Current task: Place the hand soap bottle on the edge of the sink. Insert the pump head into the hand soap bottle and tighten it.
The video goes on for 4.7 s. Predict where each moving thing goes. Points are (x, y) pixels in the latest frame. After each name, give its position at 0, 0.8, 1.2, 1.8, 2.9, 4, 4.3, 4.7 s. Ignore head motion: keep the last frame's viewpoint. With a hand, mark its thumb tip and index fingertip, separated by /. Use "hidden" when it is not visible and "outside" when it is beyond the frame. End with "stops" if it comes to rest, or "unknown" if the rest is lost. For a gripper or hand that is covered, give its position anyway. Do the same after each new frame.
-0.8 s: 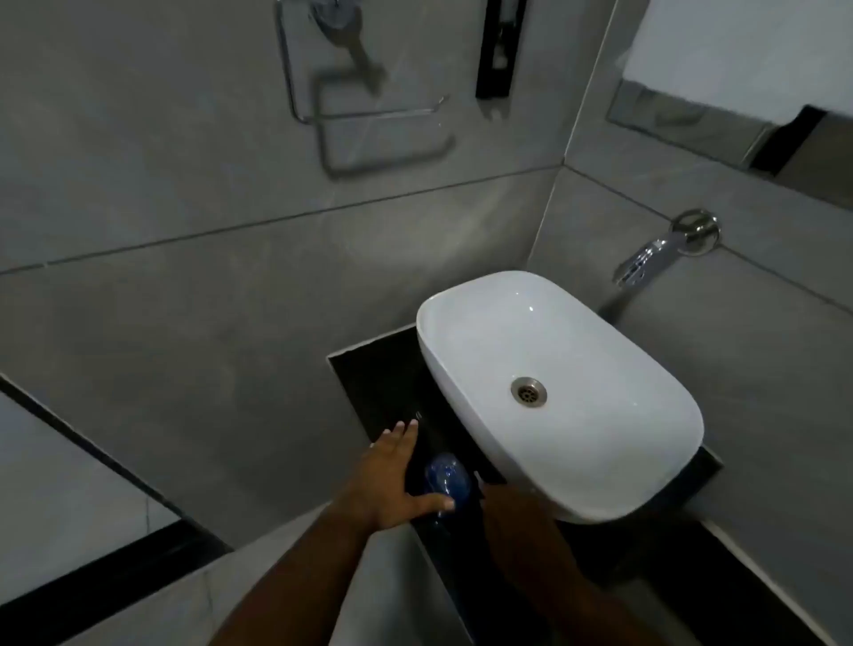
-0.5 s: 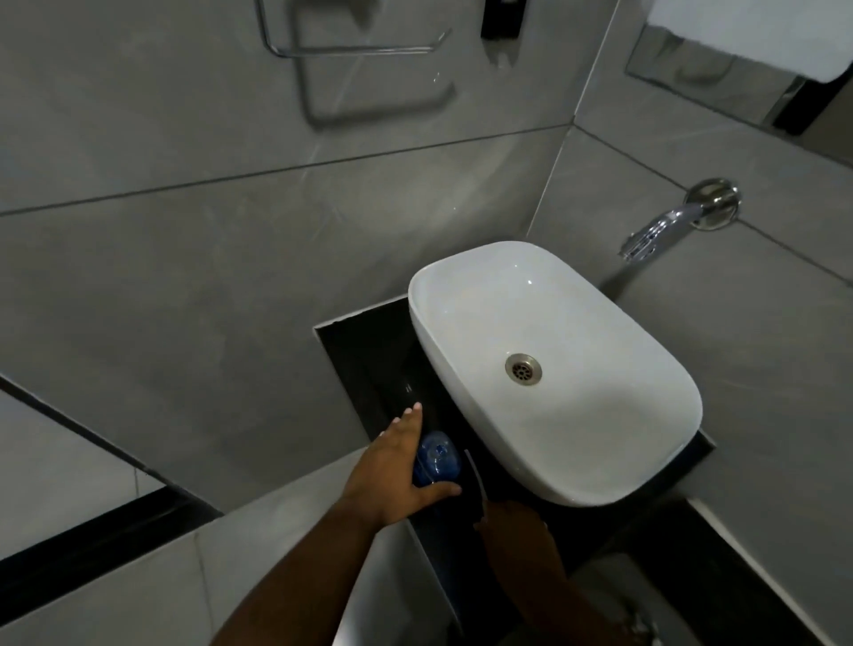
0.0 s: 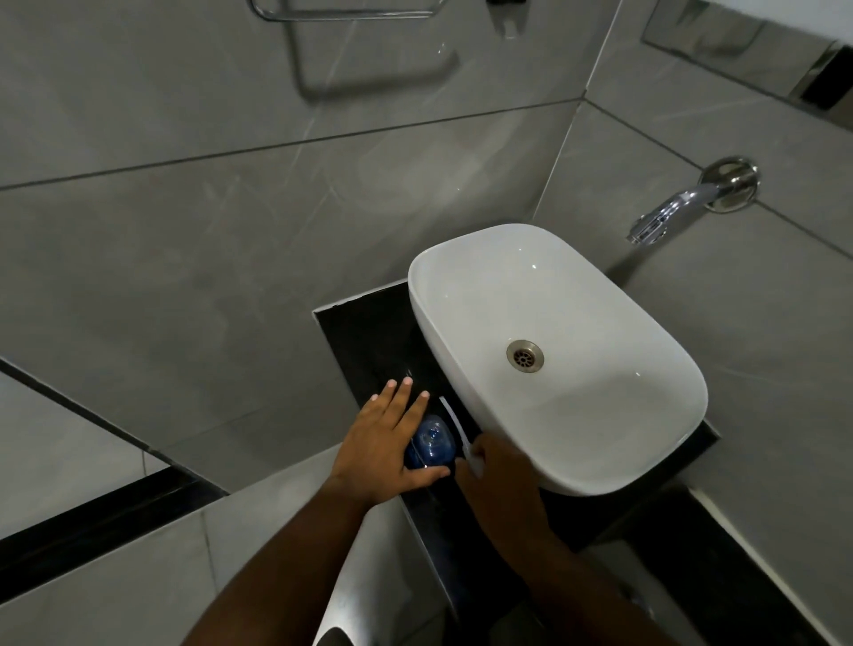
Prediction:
blue hand soap bottle: (431, 444) (432, 447) (431, 450) (425, 448) (427, 448) (410, 437) stops
white pump head with tube: (465, 446) (447, 432) (441, 425) (438, 422) (438, 423) (415, 415) (418, 411) (423, 416)
left hand: (447, 467)/(424, 391) (449, 468)/(421, 390) (449, 469)/(421, 389) (450, 468)/(421, 390) (450, 468)/(422, 389) (433, 454)/(404, 378) stops
right hand: (456, 456)/(468, 456) (445, 438)/(447, 409) (433, 431)/(435, 368) (434, 438)/(446, 430) (437, 435)/(441, 423) (421, 427)/(415, 401) (417, 424)/(412, 404) (421, 423)/(419, 406)

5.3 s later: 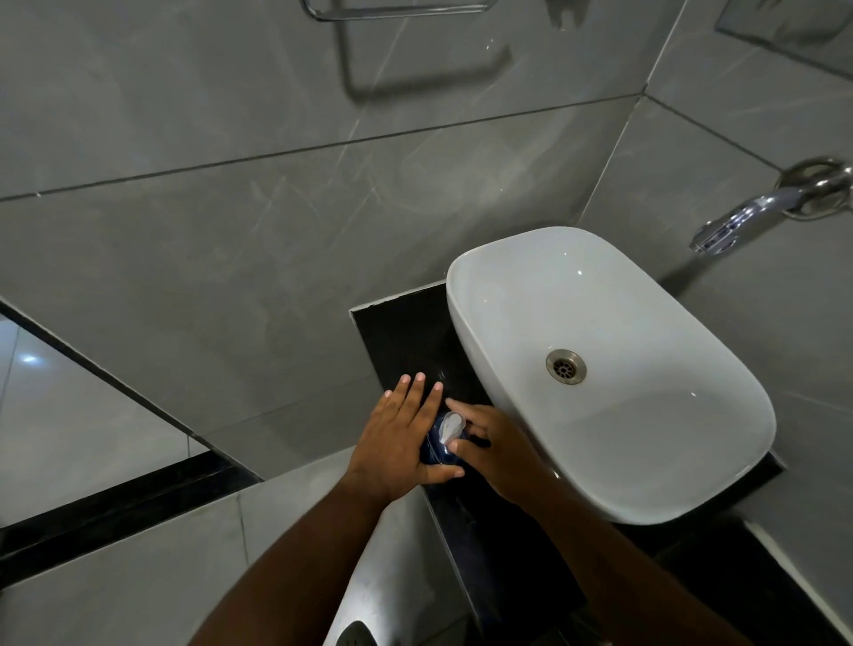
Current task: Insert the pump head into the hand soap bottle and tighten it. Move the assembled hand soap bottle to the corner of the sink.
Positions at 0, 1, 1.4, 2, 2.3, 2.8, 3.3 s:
blue hand soap bottle: (444, 445) (442, 444) (439, 444) (441, 442) (441, 445) (438, 446) (394, 350)
white pump head with tube: (452, 428) (451, 427) (449, 426) (450, 426) (447, 425) (449, 427) (400, 331)
left hand: (464, 466)/(437, 383) (464, 466)/(440, 384) (461, 467)/(439, 384) (462, 469)/(438, 386) (462, 467)/(438, 387) (467, 474)/(435, 413) (413, 371)/(398, 331)
right hand: (449, 440)/(446, 401) (448, 433)/(442, 418) (445, 433)/(438, 420) (443, 436)/(443, 398) (441, 427)/(450, 397) (457, 450)/(456, 411) (408, 351)/(396, 334)

